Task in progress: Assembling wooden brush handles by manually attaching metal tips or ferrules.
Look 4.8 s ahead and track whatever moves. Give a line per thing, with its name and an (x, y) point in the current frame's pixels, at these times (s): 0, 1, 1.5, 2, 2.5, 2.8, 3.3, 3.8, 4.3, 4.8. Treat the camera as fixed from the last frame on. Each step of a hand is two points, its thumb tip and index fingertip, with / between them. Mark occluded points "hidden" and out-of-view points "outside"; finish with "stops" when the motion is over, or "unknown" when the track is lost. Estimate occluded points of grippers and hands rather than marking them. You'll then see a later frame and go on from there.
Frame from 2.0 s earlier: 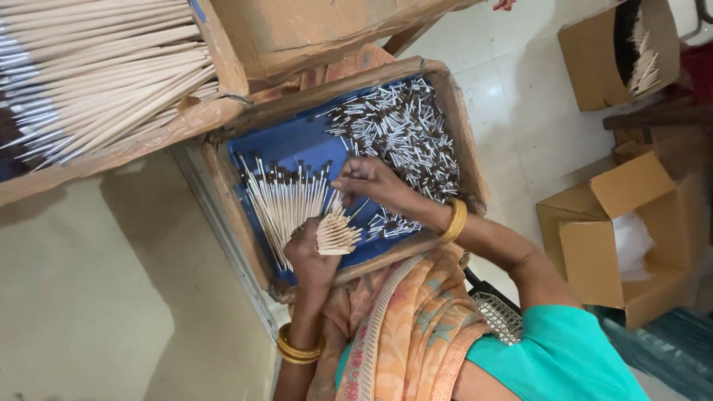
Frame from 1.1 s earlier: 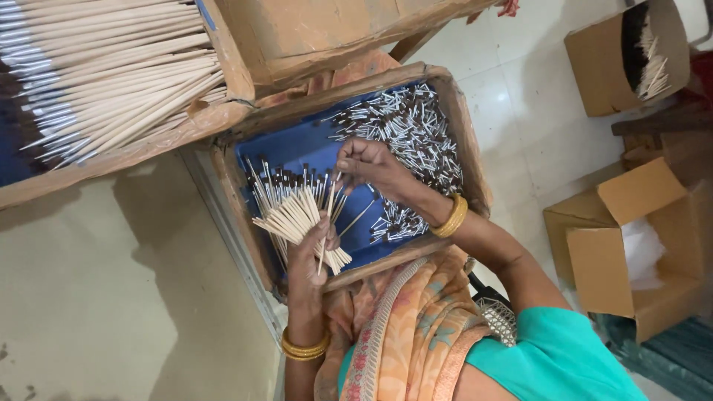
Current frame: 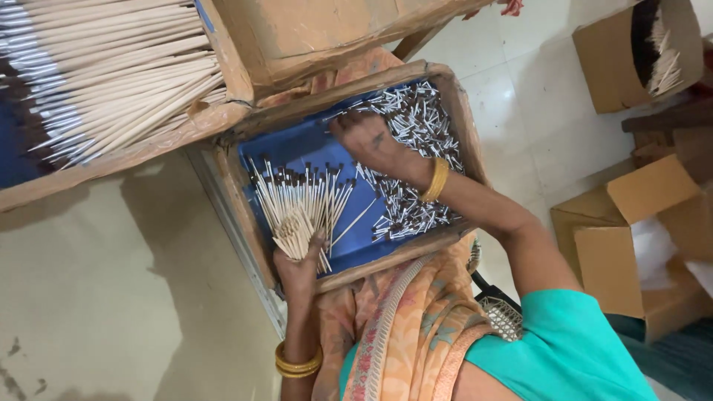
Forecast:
bundle of wooden handles: (294, 234) (341, 230) (296, 229) (297, 225) (308, 220) (311, 227) (293, 224) (301, 224) (314, 225) (315, 213)
metal ferrule with bristles: hidden hidden hidden (327, 160) (344, 180) hidden hidden hidden hidden hidden
left hand: (321, 234)/(316, 232) (346, 229)/(330, 215) (318, 229)/(315, 226) (319, 222)/(315, 211) (334, 217)/(331, 211) (319, 228)/(311, 214) (316, 223)/(309, 212) (326, 224)/(323, 214) (323, 225)/(317, 214) (324, 220)/(312, 208)
right hand: (348, 137)/(342, 129) (340, 169)/(344, 174) (340, 137)/(333, 126) (333, 152)/(335, 148) (345, 172)/(347, 174) (327, 151)/(333, 161) (323, 147)/(326, 140) (340, 164)/(340, 166) (339, 177)/(342, 178) (352, 122)/(348, 116)

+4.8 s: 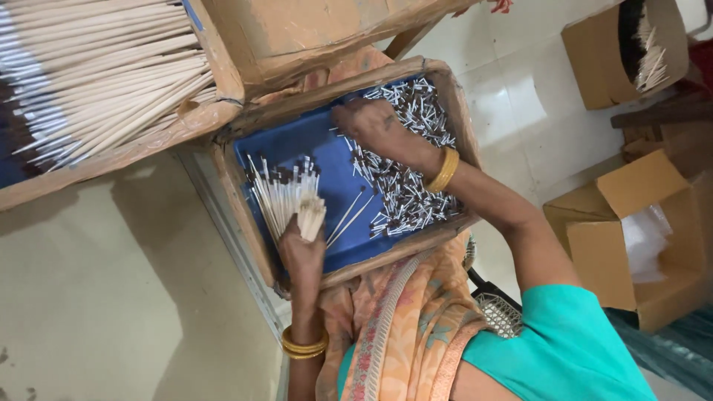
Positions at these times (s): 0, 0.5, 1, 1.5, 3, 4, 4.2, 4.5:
bundle of wooden handles: (311, 218) (296, 226) (310, 231) (289, 238) (287, 230) (337, 228) (308, 231) (294, 224)
left hand: (321, 225)/(308, 213) (321, 226)/(321, 215) (336, 224)/(325, 216) (311, 235)/(308, 231) (312, 230)/(306, 220) (339, 227)/(325, 214) (316, 236)/(306, 220) (314, 229)/(308, 222)
right hand: (346, 127)/(342, 121) (343, 163)/(340, 165) (338, 178)/(341, 181) (328, 138)/(326, 128) (337, 142)/(334, 128) (340, 175)/(340, 180) (353, 169)/(345, 163) (353, 170)/(348, 161)

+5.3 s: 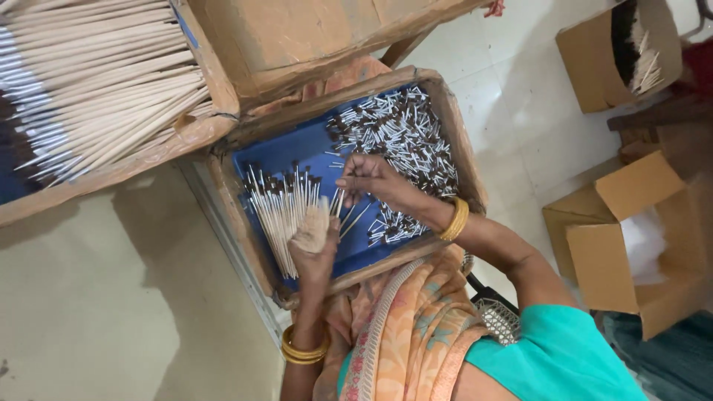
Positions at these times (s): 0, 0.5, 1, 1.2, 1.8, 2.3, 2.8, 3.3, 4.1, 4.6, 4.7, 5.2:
bundle of wooden handles: (312, 228) (294, 233) (301, 231) (301, 232) (330, 235) (329, 234) (292, 237) (302, 229) (290, 234) (303, 229) (302, 227) (293, 232)
left hand: (336, 228)/(332, 221) (315, 230)/(311, 226) (324, 229)/(324, 218) (328, 228)/(325, 220) (339, 231)/(330, 221) (337, 232)/(331, 223) (313, 234)/(311, 230) (328, 229)/(327, 218) (314, 233)/(306, 226) (327, 228)/(327, 219) (330, 227)/(325, 219) (315, 228)/(315, 228)
right hand: (342, 183)/(345, 184) (335, 160)/(330, 147) (340, 172)/(338, 176) (340, 179)/(339, 183) (340, 188)/(342, 192) (340, 187)/(342, 190) (338, 160)/(335, 150) (348, 169)/(346, 173) (331, 158)/(332, 149) (340, 176)/(341, 179) (338, 182)/(339, 183) (352, 144)/(344, 133)

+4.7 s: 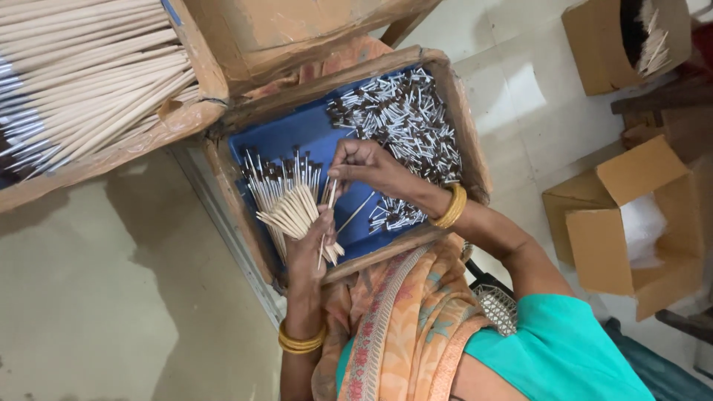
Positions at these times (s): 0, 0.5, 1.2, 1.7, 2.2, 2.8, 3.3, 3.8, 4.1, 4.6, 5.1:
bundle of wooden handles: (299, 217) (290, 222) (301, 222) (301, 225) (313, 223) (287, 223) (303, 222) (286, 235) (285, 224) (299, 219) (320, 228)
metal ferrule with bristles: hidden hidden hidden hidden hidden (328, 171) (333, 185) hidden hidden hidden hidden
left hand: (327, 218)/(322, 209) (312, 219)/(312, 219) (324, 222)/(326, 213) (328, 227)/(324, 220) (318, 226)/(309, 216) (312, 223)/(313, 212) (324, 222)/(323, 215) (307, 232)/(308, 229) (311, 222)/(304, 211) (324, 216)/(325, 209) (323, 228)/(318, 221)
right hand: (336, 172)/(337, 173) (350, 133)/(342, 120) (341, 162)/(338, 167) (342, 167)/(340, 172) (334, 173)/(335, 168) (330, 158)/(330, 159) (333, 177)/(337, 179) (325, 144)/(325, 136) (331, 131)/(334, 121) (344, 158)/(343, 163) (331, 167)/(335, 169)

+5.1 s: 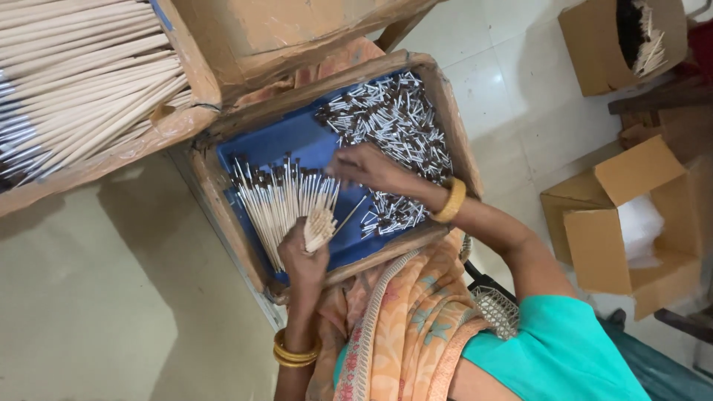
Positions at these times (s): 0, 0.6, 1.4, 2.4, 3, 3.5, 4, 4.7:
bundle of wooden handles: (319, 228) (287, 226) (318, 228) (292, 223) (298, 224) (318, 230) (280, 228) (295, 223)
metal ferrule with bristles: hidden hidden hidden (335, 153) (336, 183) hidden hidden hidden
metal ferrule with bristles: hidden hidden hidden hidden hidden hidden (324, 154) (331, 190)
left hand: (322, 228)/(317, 221) (316, 222)/(313, 217) (320, 231)/(312, 221) (319, 220)/(314, 209) (321, 221)/(322, 213) (321, 235)/(313, 219) (304, 224)/(300, 218) (322, 222)/(316, 214)
right hand: (329, 167)/(333, 169) (331, 149)/(333, 144) (327, 175)/(328, 177) (334, 145)/(335, 144) (337, 171)/(336, 174) (340, 171)/(335, 170) (326, 157)/(327, 155) (332, 176)/(333, 179)

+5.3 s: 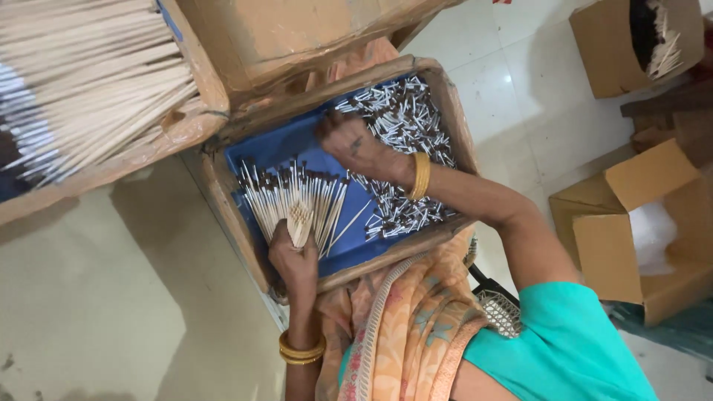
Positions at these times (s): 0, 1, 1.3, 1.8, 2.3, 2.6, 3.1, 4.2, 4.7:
bundle of wooden handles: (299, 223) (307, 220) (317, 229) (287, 226) (300, 225) (313, 231) (282, 226) (322, 227) (293, 221)
left hand: (308, 233)/(300, 226) (334, 220)/(332, 210) (321, 230)/(317, 221) (313, 228)/(305, 215) (319, 226)/(321, 215) (325, 228)/(321, 216) (304, 225)/(305, 217) (330, 231)/(324, 216) (308, 223)/(303, 219)
right hand: (338, 141)/(334, 133) (345, 170)/(348, 172) (327, 164)/(329, 159) (327, 144)/(329, 136) (342, 160)/(342, 165) (336, 171)/(339, 175) (332, 145)/(327, 136) (344, 166)/(346, 168) (353, 133)/(346, 127)

